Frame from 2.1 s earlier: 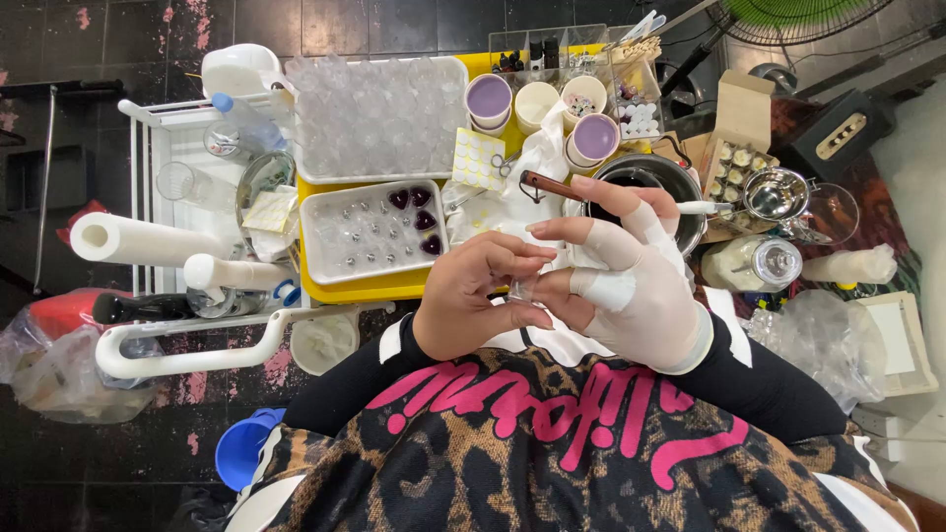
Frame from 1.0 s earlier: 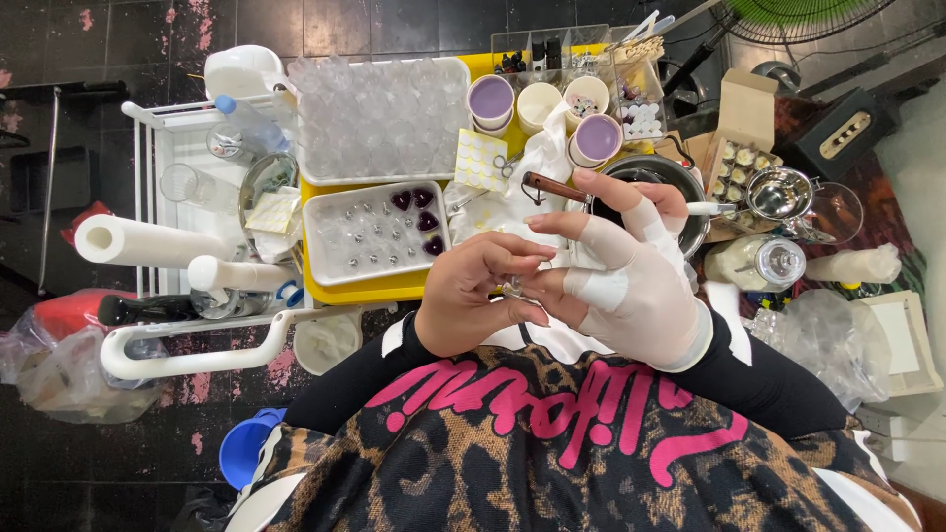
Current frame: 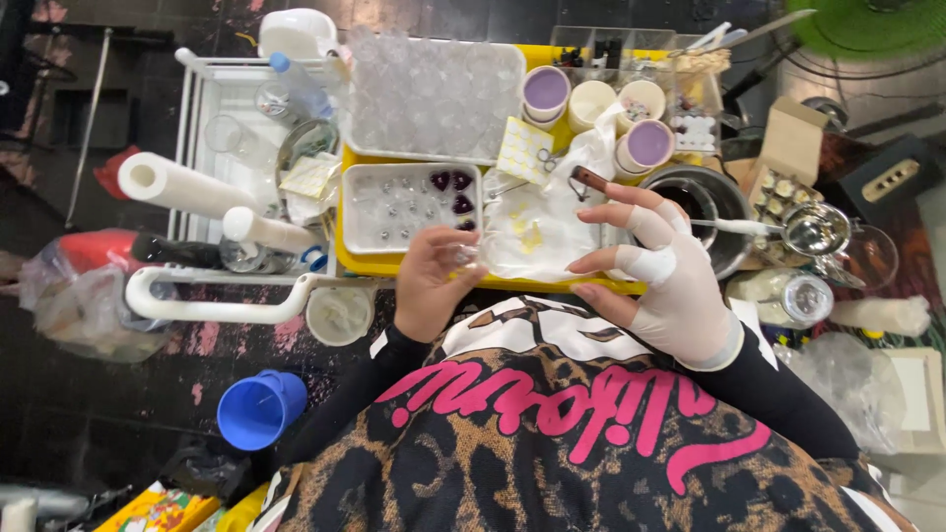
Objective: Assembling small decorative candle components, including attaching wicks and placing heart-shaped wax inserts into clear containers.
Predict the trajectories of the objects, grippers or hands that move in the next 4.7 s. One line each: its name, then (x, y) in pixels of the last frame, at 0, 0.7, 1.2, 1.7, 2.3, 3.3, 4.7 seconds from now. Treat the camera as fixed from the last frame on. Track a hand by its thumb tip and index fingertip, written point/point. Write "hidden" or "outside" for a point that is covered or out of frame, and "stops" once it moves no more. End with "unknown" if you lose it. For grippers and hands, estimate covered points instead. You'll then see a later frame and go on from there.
yellow sheet of round white stickers: (525, 151) (525, 151) (525, 151) (525, 151) (525, 151) (645, 80) (534, 120)
small clear candle container: (461, 259) (380, 251) (389, 247) hidden hidden hidden hidden
left hand: (481, 272)/(463, 237) (406, 260)/(368, 240) (416, 263)/(380, 237) (409, 238)/(386, 211) (530, 191)/(521, 174) (548, 180)/(543, 131) (464, 228)/(458, 212)
right hand: (579, 293)/(579, 271) (587, 309)/(581, 298) (588, 305)/(582, 296) (599, 306)/(593, 298) (613, 306)/(600, 305) (617, 313)/(607, 310) (586, 149)/(611, 144)

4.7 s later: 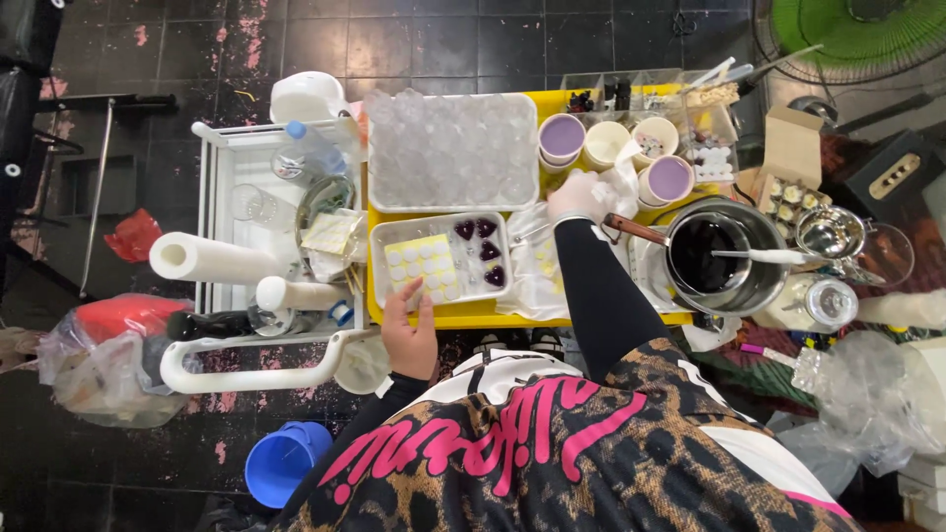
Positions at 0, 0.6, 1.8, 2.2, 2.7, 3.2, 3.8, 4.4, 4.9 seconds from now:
yellow sheet of round white stickers: (421, 269) (431, 272) (457, 254) (519, 264) (505, 273) (480, 291) (509, 318) (483, 317) (509, 332)
small metal scissors: hidden hidden (540, 258) (521, 316) (523, 331) (556, 367) (572, 390) (558, 391) (553, 397)
left hand: (425, 297)/(417, 282) (437, 299)/(429, 280) (475, 286)/(457, 254) (512, 317)/(504, 267) (522, 354)/(499, 284) (481, 327)/(467, 307) (484, 356)/(479, 328) (483, 364)/(477, 313) (502, 382)/(501, 333)
right hand: (549, 191)/(574, 183) (554, 200)/(580, 187) (541, 290)/(549, 292) (532, 351)/(537, 355) (528, 374)/(512, 375) (561, 414)/(569, 396) (586, 435)/(612, 412) (570, 432)/(592, 417) (564, 443)/(596, 419)

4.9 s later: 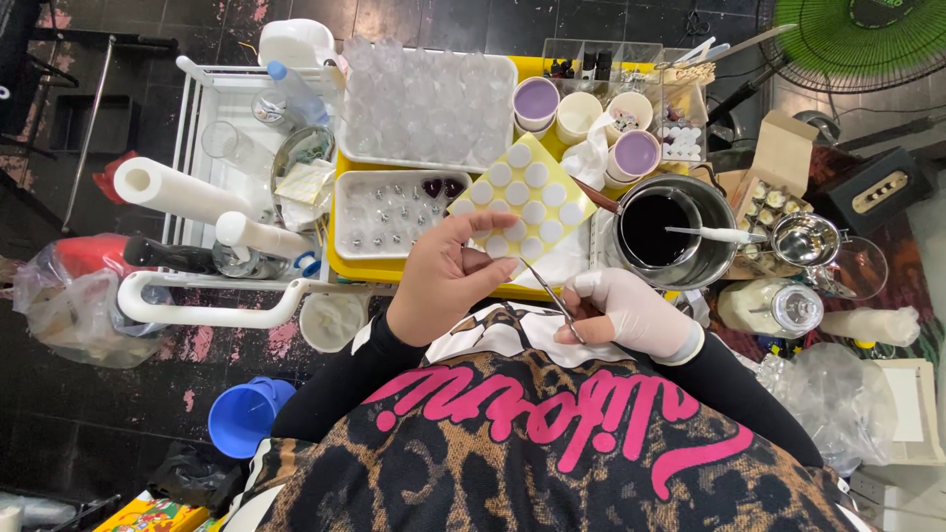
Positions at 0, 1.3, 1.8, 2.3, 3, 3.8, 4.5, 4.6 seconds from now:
yellow sheet of round white stickers: (523, 201) (530, 206) (528, 207) (528, 209) (529, 212) (534, 245) (553, 276) (552, 272)
small metal scissors: (553, 297) (553, 298) (552, 300) (549, 299) (550, 297) (583, 315) stops
left hand: (508, 266)/(511, 222) (511, 274)/(518, 224) (510, 275)/(520, 226) (509, 278)/(518, 226) (512, 278)/(523, 222) (508, 293)/(533, 251) (517, 319)/(550, 282) (515, 320)/(550, 282)
right hand: (559, 341)/(592, 323) (555, 339)/(588, 329) (553, 339)/(589, 331) (553, 338)/(589, 330) (564, 332)/(593, 327) (613, 348)/(642, 329) (599, 348)/(618, 331) (599, 346)/(615, 335)

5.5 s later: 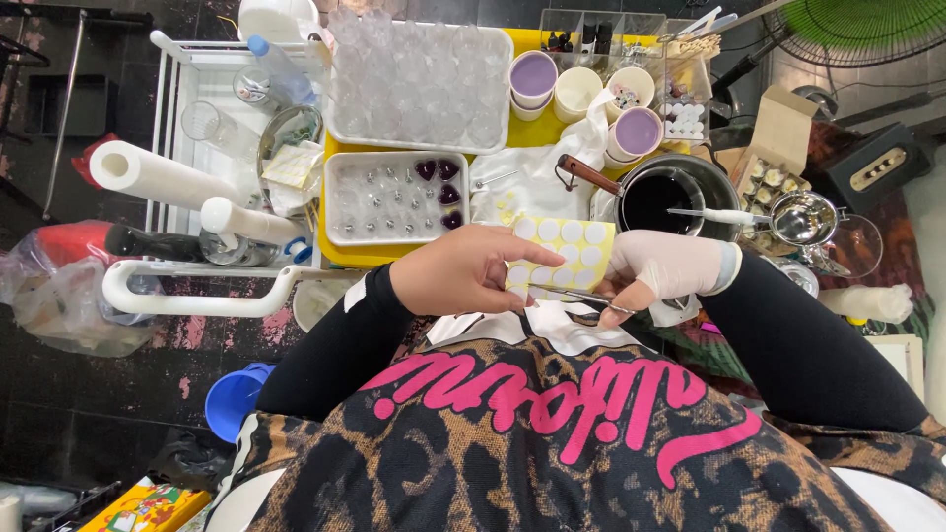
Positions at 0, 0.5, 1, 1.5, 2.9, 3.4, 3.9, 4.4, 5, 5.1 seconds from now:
yellow sheet of round white stickers: (559, 256) (566, 260) (568, 259) (570, 256) (569, 256) (568, 253) (557, 227) (564, 247) stops
small metal scissors: (582, 297) (582, 296) (581, 296) (581, 297) (576, 299) (574, 294) (571, 277) (582, 282) stops
left hand: (527, 306)/(561, 267) (532, 310)/(567, 267) (533, 312)/(571, 265) (534, 309)/(570, 265) (537, 304)/(576, 265) (534, 304)/(575, 255) (528, 279)/(563, 218) (534, 295)/(579, 234) (539, 305)/(585, 239) (536, 303)/(583, 238)
right hand: (608, 327)/(619, 300) (610, 323)/(591, 291) (608, 322)/(557, 275) (607, 323)/(577, 289) (599, 325)/(581, 294) (602, 322)/(580, 286) (589, 318)/(613, 291) (607, 316)/(631, 294) stops

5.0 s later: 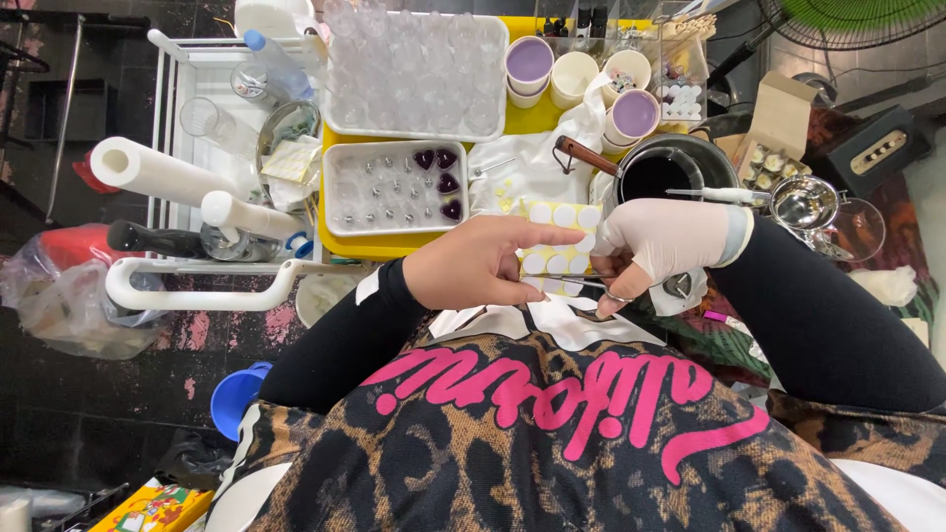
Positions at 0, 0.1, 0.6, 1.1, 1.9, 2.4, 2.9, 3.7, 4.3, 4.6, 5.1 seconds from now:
yellow sheet of round white stickers: (559, 247) (559, 245) (557, 244) (558, 244) (496, 156) (529, 140) (526, 144) stops
small metal scissors: (576, 281) (577, 279) (573, 274) (574, 276) (631, 238) (628, 252) (606, 247) (578, 263) (571, 267) stops
small yellow-backed sticker piece: hidden hidden hidden hidden hidden hidden hidden (523, 225) (537, 215) (549, 223) (553, 232)
left hand: (537, 301)/(583, 233) (534, 299)/(581, 233) (532, 296)/(577, 230) (530, 298)/(578, 232) (481, 205)/(493, 147) (520, 179)/(534, 121) (506, 182)/(504, 127) (516, 237)/(514, 223) (521, 227)/(505, 177) (531, 232)/(509, 180) (535, 242)/(513, 183)
right hand: (605, 313)/(626, 291) (602, 312)/(624, 292) (596, 303)/(614, 287) (595, 306)/(619, 288) (638, 273)/(648, 275) (626, 282)/(625, 304) (600, 278)/(603, 299) (576, 307)/(614, 304) (570, 311)/(606, 301) stops

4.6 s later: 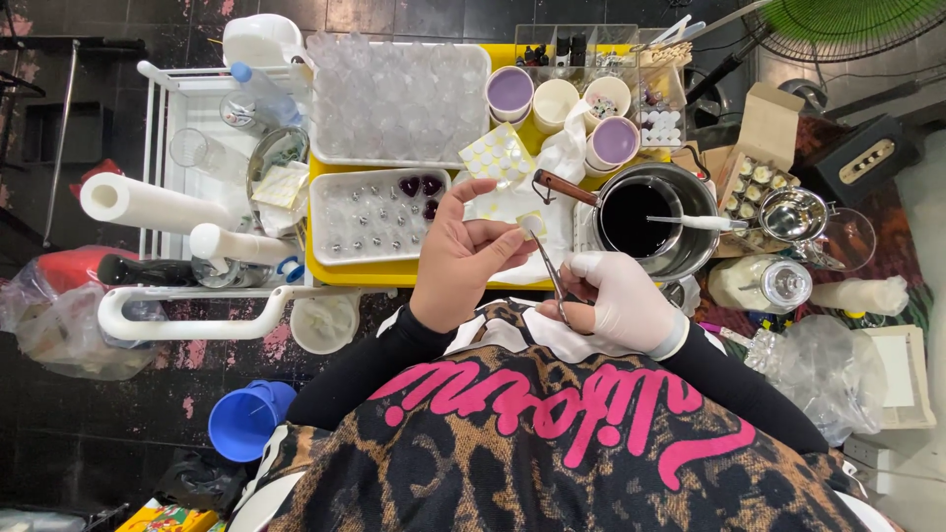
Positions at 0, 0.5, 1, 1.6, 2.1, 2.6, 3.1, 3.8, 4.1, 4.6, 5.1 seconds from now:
small metal scissors: (551, 272) (552, 273) (551, 278) (551, 275) (553, 272) (553, 275) (566, 307) (557, 286) (585, 273) (620, 271) (625, 279)
small yellow-backed sticker piece: (529, 226) (533, 234) (530, 240) (533, 238) (536, 237) (530, 259) (537, 282) (525, 256) (509, 213) hidden hidden
left hand: (512, 235)/(490, 186) (515, 244)/(493, 188) (516, 249)/(493, 180) (518, 245)/(499, 176) (521, 248)/(506, 174) (519, 256)/(506, 183) (528, 289)/(541, 268) (522, 278)/(539, 257) (501, 228)/(516, 194) (560, 130)/(580, 104) (587, 129)/(614, 107)
right hand: (546, 312)/(588, 302) (546, 315)/(587, 304) (545, 321)/(582, 309) (545, 317)/(586, 309) (552, 313)/(587, 309) (551, 317)/(590, 313) (572, 336)/(608, 326) (578, 329)/(614, 322) (589, 312)/(611, 314) (613, 300)/(619, 317) (614, 303)/(623, 320)

